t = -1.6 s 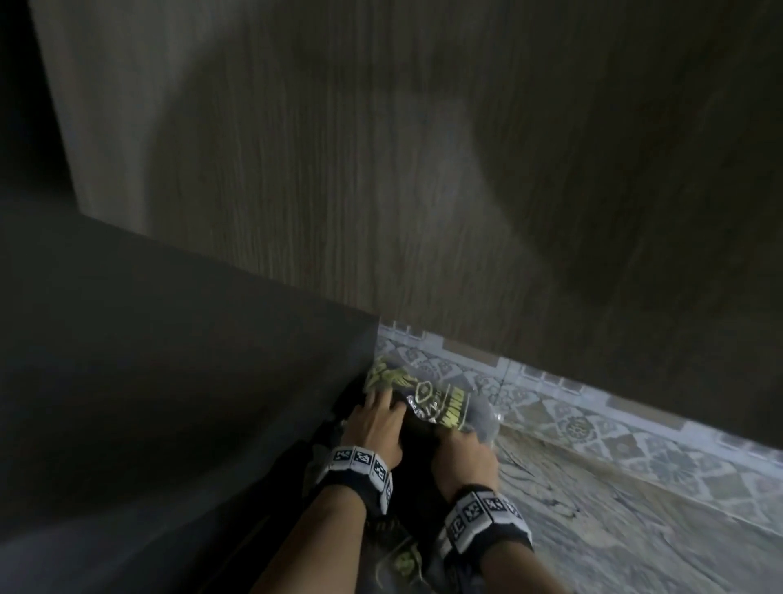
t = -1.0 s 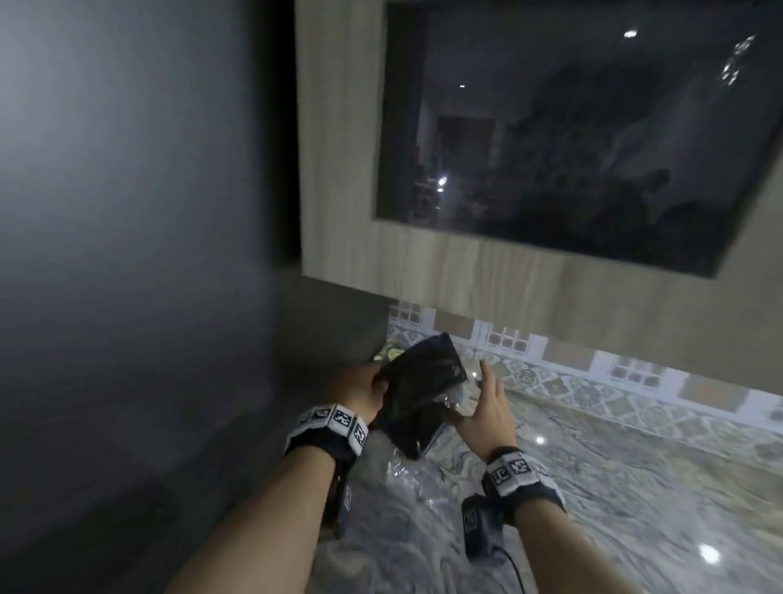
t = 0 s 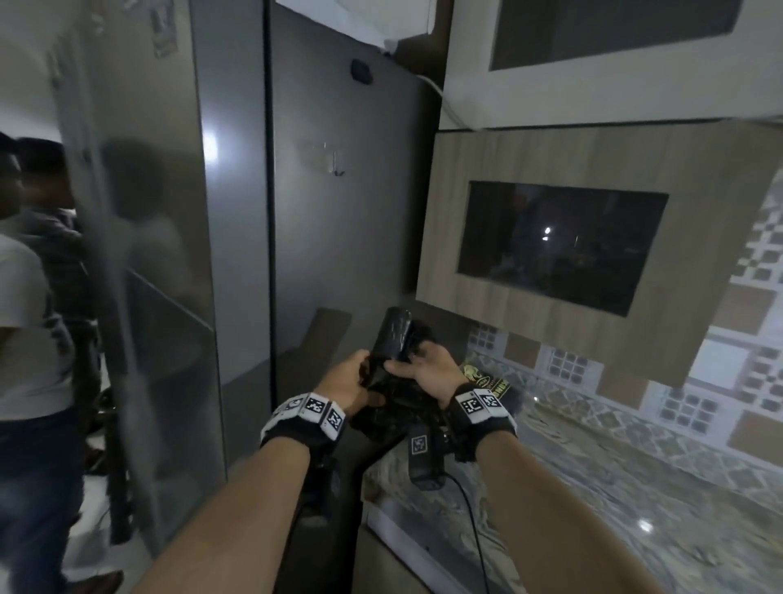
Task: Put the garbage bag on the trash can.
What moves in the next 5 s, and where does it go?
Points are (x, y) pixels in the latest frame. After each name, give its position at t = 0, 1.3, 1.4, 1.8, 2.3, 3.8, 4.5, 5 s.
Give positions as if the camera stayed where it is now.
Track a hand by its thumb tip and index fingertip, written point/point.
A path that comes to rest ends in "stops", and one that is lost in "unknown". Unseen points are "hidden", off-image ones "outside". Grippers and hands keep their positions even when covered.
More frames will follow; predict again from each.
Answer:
black garbage bag: (394, 374) (419, 461) (421, 458) (395, 488) (330, 528) outside outside outside
left hand: (386, 403)/(379, 370) (350, 395)/(349, 394) (365, 387)/(349, 394) (329, 475)/(314, 485) (310, 461)/(298, 485) outside outside outside
right hand: (384, 370)/(392, 354) (452, 392)/(447, 383) (453, 391)/(451, 384) (437, 439)/(444, 435) (365, 538)/(364, 512) outside outside outside

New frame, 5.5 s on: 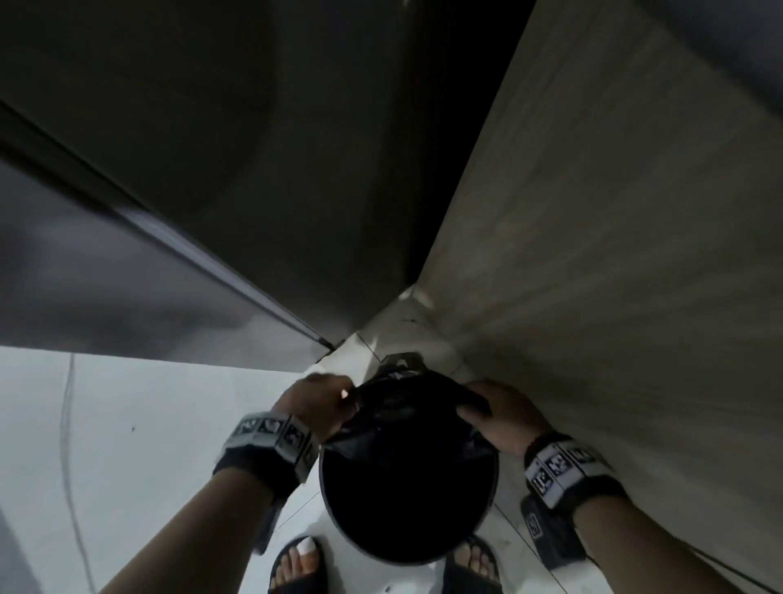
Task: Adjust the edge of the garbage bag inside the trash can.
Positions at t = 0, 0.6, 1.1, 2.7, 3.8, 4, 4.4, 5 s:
black garbage bag: (406, 419) (405, 435) (409, 478) (395, 446) (412, 468) (411, 471) (393, 471) (425, 477)
left hand: (361, 399)/(360, 392) (349, 449)/(325, 408) outside (422, 481)/(416, 469) (385, 512)/(387, 457) (380, 512)/(385, 453) (463, 592)/(441, 537) (360, 441)/(365, 404)
right hand: (457, 406)/(458, 393) (482, 452)/(490, 429) (495, 586)/(502, 589) (417, 435)/(412, 421) (456, 518)/(461, 481) (460, 509)/(464, 477) (396, 422)/(392, 408) (491, 456)/(482, 405)

